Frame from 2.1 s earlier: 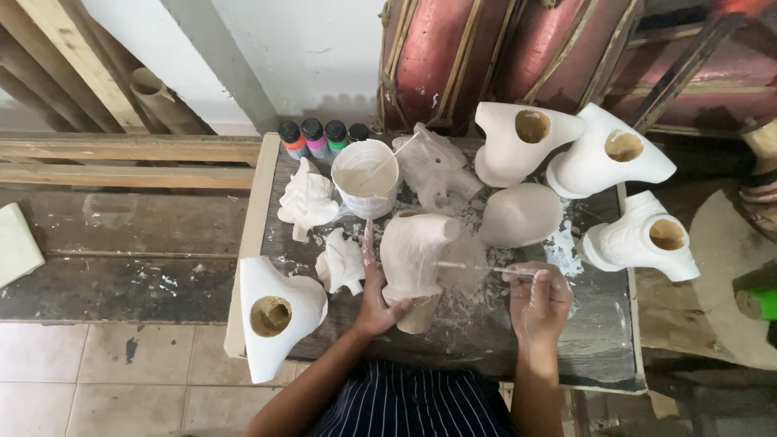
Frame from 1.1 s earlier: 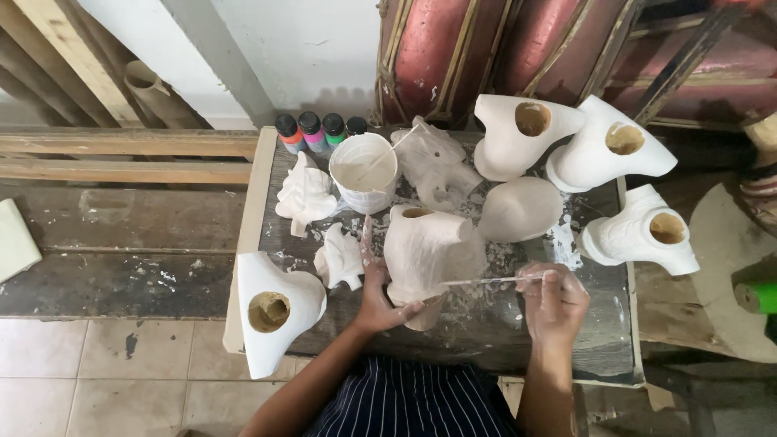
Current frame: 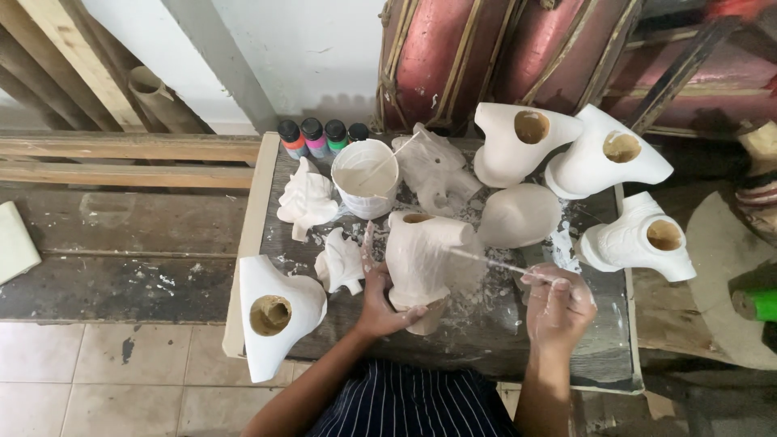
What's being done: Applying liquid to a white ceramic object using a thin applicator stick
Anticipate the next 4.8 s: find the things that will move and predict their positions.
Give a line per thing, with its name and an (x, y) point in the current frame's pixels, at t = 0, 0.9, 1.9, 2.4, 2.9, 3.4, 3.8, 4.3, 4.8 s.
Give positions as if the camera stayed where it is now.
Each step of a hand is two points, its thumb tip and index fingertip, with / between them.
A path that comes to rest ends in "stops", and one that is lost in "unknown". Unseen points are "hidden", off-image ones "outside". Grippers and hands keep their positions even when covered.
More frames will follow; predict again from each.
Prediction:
thin applicator brush: (500, 265) (501, 263) (502, 264) (501, 274) (505, 271) (514, 258) (435, 172) (371, 171) (502, 209)
left hand: (420, 313)/(396, 266) (420, 311)/(400, 268) (424, 311)/(398, 255) (433, 312)/(404, 249) (435, 315)/(407, 254) (428, 315)/(396, 250) (436, 319)/(387, 252) (435, 319)/(385, 251) (438, 310)/(391, 247)
right hand: (564, 283)/(545, 279) (560, 288)/(542, 281) (570, 285)/(551, 282) (571, 284)/(550, 286) (575, 281)/(554, 285) (581, 269)/(558, 271) (464, 163)/(453, 164) (365, 181)/(368, 178) (576, 209)/(553, 213)

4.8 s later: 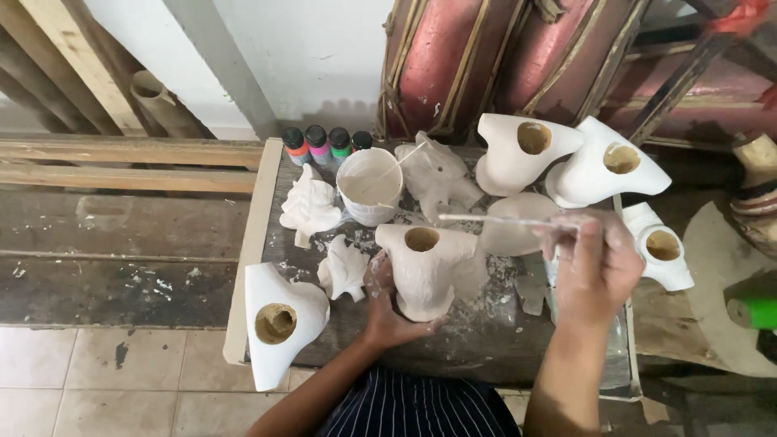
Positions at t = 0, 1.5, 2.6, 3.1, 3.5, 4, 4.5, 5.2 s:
thin applicator brush: (510, 220) (527, 264) (515, 268) (511, 276) (513, 263) (522, 266) (514, 264) (514, 263)
left hand: (442, 318)/(396, 255) (433, 323)/(391, 260) (432, 327)/(394, 264) (429, 328)/(394, 266) (434, 327)/(395, 264) (439, 328)/(399, 260) stops
right hand: (583, 221)/(561, 225) (599, 271)/(577, 271) (586, 269)/(565, 272) (584, 269)/(562, 274) (587, 267)/(563, 269) (595, 268)/(571, 270) (588, 262)/(565, 265) (590, 263)/(563, 267)

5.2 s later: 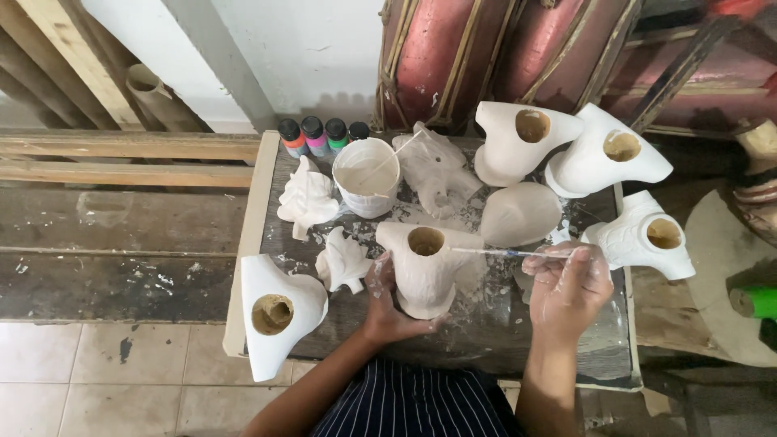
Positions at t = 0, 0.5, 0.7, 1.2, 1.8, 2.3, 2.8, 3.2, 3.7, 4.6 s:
thin applicator brush: (512, 252) (509, 249) (512, 255) (531, 254) (524, 242) (535, 252) (541, 257) (536, 265) (523, 266) (508, 277)
left hand: (440, 321)/(392, 246) (441, 324)/(394, 253) (436, 322)/(393, 252) (443, 322)/(394, 252) (443, 328)/(406, 256) (444, 321)/(387, 260) (442, 321)/(387, 259) (444, 319)/(383, 259) (438, 321)/(382, 248) (438, 323)/(391, 251)
right hand: (589, 251)/(562, 256) (584, 248)/(557, 255) (587, 248)/(557, 255) (614, 251)/(584, 256) (600, 243)/(571, 249) (612, 252)/(585, 258) (620, 260)/(591, 264) (610, 261)/(591, 266) (606, 264)/(572, 267) (576, 265)/(547, 268)

